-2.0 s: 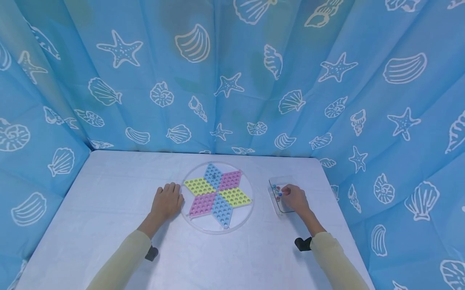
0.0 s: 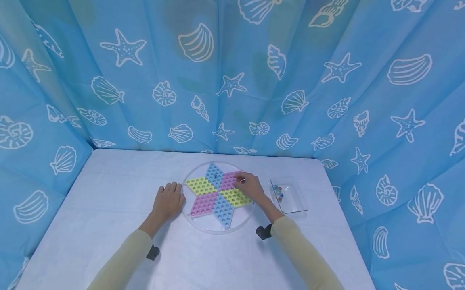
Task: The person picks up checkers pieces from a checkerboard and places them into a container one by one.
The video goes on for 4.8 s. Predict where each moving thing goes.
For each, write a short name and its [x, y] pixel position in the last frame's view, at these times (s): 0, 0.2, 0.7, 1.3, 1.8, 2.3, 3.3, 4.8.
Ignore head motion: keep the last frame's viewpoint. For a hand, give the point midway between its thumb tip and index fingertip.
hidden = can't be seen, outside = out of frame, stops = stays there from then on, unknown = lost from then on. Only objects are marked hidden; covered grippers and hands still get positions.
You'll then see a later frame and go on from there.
small glass checkers marble: [219, 176] [219, 176] [219, 176] [219, 176] [218, 176] [218, 176] [237, 177] [286, 188]
right hand: [237, 179] [235, 179] [228, 177] [221, 177] [220, 176] [220, 175] [238, 178] [288, 185]

